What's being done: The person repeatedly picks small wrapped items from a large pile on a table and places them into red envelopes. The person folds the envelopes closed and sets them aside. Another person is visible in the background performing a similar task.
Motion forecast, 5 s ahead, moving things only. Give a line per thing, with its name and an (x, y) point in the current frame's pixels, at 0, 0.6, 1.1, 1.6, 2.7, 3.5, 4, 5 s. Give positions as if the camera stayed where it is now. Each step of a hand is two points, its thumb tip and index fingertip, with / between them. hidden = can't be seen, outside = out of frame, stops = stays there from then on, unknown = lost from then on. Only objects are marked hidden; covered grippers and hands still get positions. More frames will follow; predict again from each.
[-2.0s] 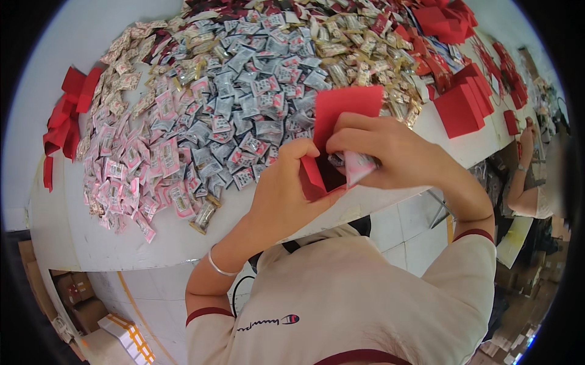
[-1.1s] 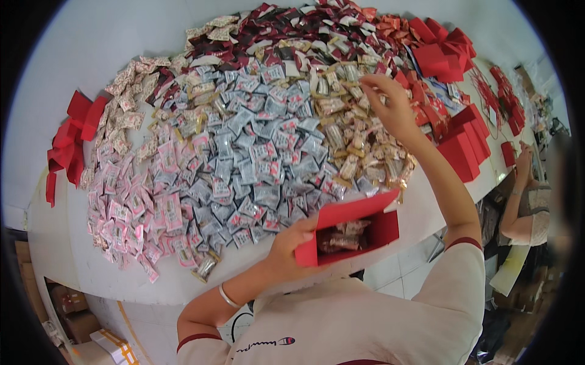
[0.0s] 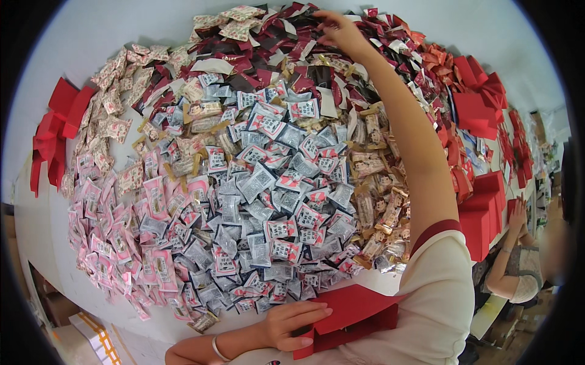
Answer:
red paper gift box: (349, 319) (334, 321) (336, 315) (337, 312) (311, 311) (366, 334) stops
blue lollipop pouch: hidden hidden hidden hidden (467, 150) (469, 323) (301, 295) (310, 342)
handful of pink and assorted candies: (338, 323) (340, 324) hidden hidden (323, 308) (374, 342) hidden hidden
handful of maroon and red packets: (327, 29) (358, 29) hidden hidden hidden (474, 345) (353, 327) (360, 320)
left hand: (310, 337)/(325, 310) (284, 349)/(311, 317) (297, 337)/(312, 309) (296, 330)/(303, 314) (255, 316)/(291, 290) outside/(354, 345) (283, 314)/(299, 292) (296, 360)/(301, 339)
right hand: (320, 31)/(309, 23) (352, 30)/(349, 19) (431, 66)/(430, 51) (421, 62)/(422, 58) (475, 165)/(474, 149) (471, 329)/(474, 297) (358, 314)/(361, 322) (338, 349)/(362, 329)

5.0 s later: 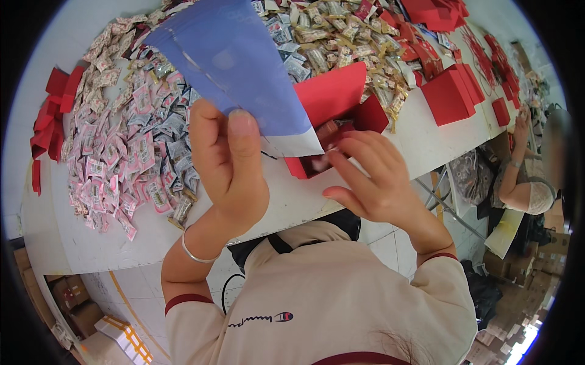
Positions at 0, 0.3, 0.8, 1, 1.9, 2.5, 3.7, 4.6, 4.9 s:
red paper gift box: (334, 119) (334, 119) (317, 125) (323, 118) (340, 125) (343, 153) (342, 139) (340, 157) (339, 155)
blue lollipop pouch: (239, 78) (309, 110) (356, 168) (314, 149) (348, 131) hidden hidden hidden hidden
handful of maroon and red packets: (331, 139) (325, 143) (315, 151) hidden hidden hidden hidden hidden hidden
left hand: (233, 121)/(234, 84) (291, 142)/(287, 126) (324, 177)/(284, 115) (323, 175)/(298, 119) (317, 145)/(306, 108) (327, 183)/(329, 143) (326, 163)/(336, 134) (317, 192)/(341, 168) (318, 191)/(334, 173)
right hand: (322, 196)/(338, 150) (337, 184)/(340, 139) (374, 141)/(364, 136) (355, 149)/(354, 149) (376, 110)/(364, 90) (355, 142)/(345, 136) (351, 161)/(343, 131) (357, 189)/(351, 169) (341, 185)/(348, 162)

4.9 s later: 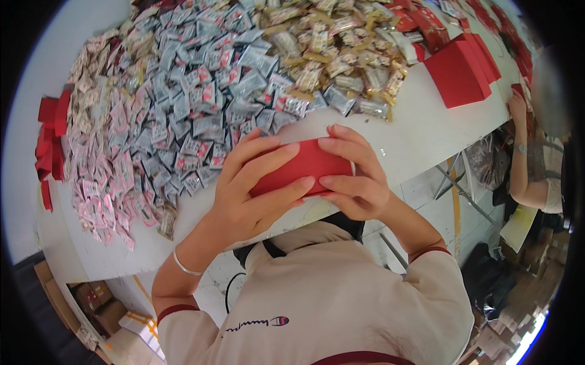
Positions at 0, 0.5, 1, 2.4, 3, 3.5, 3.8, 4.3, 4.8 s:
red paper gift box: (303, 168) (442, 79) (462, 71) (465, 58) stops
red paper gift box: (62, 112) (62, 112) (62, 112) (51, 118) (209, 200) (248, 219) (122, 191) (86, 209) (80, 221)
left hand: (294, 202)/(307, 183) (272, 317)/(265, 247) unknown
right hand: (321, 194)/(324, 169) (449, 97)/(472, 88) (469, 74)/(483, 67) (210, 180)/(199, 141) (261, 133)/(228, 73) outside outside (93, 82)/(99, 60) (89, 147)/(82, 150)

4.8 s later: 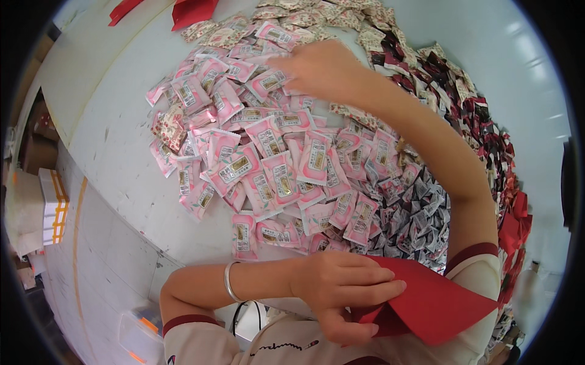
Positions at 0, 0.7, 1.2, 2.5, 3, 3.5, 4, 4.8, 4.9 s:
red paper gift box: (416, 303) (422, 325) (416, 326) (454, 319) (464, 312) (457, 313) (429, 314) (442, 316) (425, 315)
handful of pink and assorted candies: (391, 66) (455, 183) (417, 144) (496, 252) (460, 322) (446, 313) (429, 311) (438, 318) (423, 316)
left hand: (371, 317)/(370, 320) (361, 321)/(373, 320) (348, 315)/(380, 293) (411, 320)/(434, 298) (425, 319)/(443, 301) (420, 320)/(436, 301) (390, 317)/(410, 292) (404, 322)/(420, 310) (387, 317)/(402, 303)
right hand: (297, 76)/(284, 62) (466, 155)/(455, 150) (406, 162)/(408, 149) (495, 230)/(487, 227) (444, 309)/(461, 306) (438, 331)/(454, 317) (479, 186)/(483, 175) (463, 193)/(471, 185) (473, 191)/(478, 184)

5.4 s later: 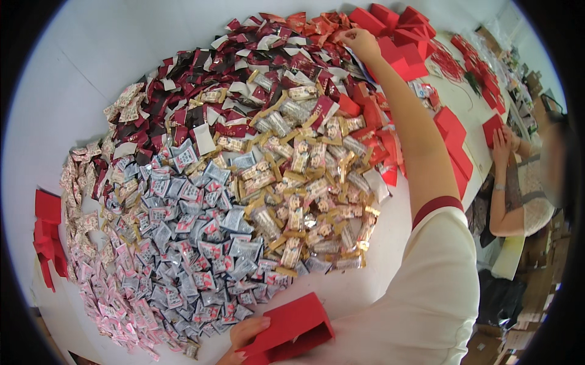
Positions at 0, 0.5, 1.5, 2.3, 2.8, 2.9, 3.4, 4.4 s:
red paper gift box: (287, 330) (293, 314) (289, 325) (301, 326) outside outside outside (300, 339)
blue lollipop pouch: hidden hidden hidden (385, 60) (226, 359) (160, 345) (195, 344) (302, 325)
handful of pink and assorted candies: hidden hidden (302, 318) (308, 318) outside outside hidden hidden
handful of maroon and red packets: hidden hidden hidden (440, 67) outside outside outside (318, 328)
left hand: (238, 355)/(262, 325) (238, 355)/(262, 323) (234, 334)/(264, 310) (286, 343)/(256, 314) outside/(205, 363) outside/(164, 356) outside/(159, 349) (299, 334)/(273, 313)
right hand: (340, 40)/(342, 30) (309, 43)/(312, 28) (382, 103)/(388, 100) (425, 89)/(428, 83) outside outside (285, 359)/(281, 327) (342, 319)/(339, 321)

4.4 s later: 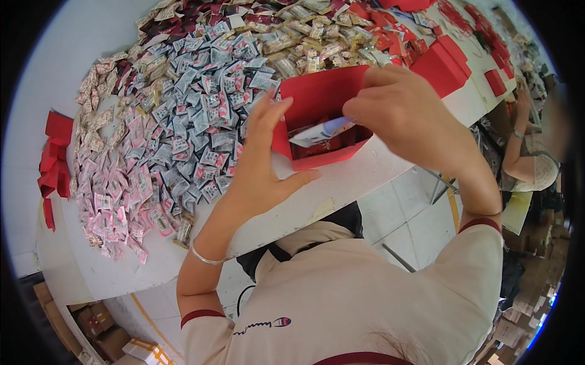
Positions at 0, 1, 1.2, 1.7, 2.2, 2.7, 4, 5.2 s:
red paper gift box: (322, 120) (308, 124) (313, 124) (326, 126) (339, 139) (336, 135) (333, 135) (35, 242)
blue lollipop pouch: (322, 131) (304, 146) (301, 148) (333, 135) hidden hidden hidden hidden
left hand: (315, 166)/(291, 105) (308, 173)/(282, 116) (308, 170)/(283, 113) (295, 150)/(281, 107) (318, 175)/(313, 148) (313, 166)/(326, 135) (311, 180)/(316, 157) (70, 230)/(78, 226)
right hand: (364, 126)/(362, 121) (330, 159)/(341, 135) (321, 191)/(337, 153) (360, 107)/(342, 92) (343, 129)/(336, 136) (359, 143)/(335, 127) (342, 169)/(336, 151) (266, 208)/(253, 207)

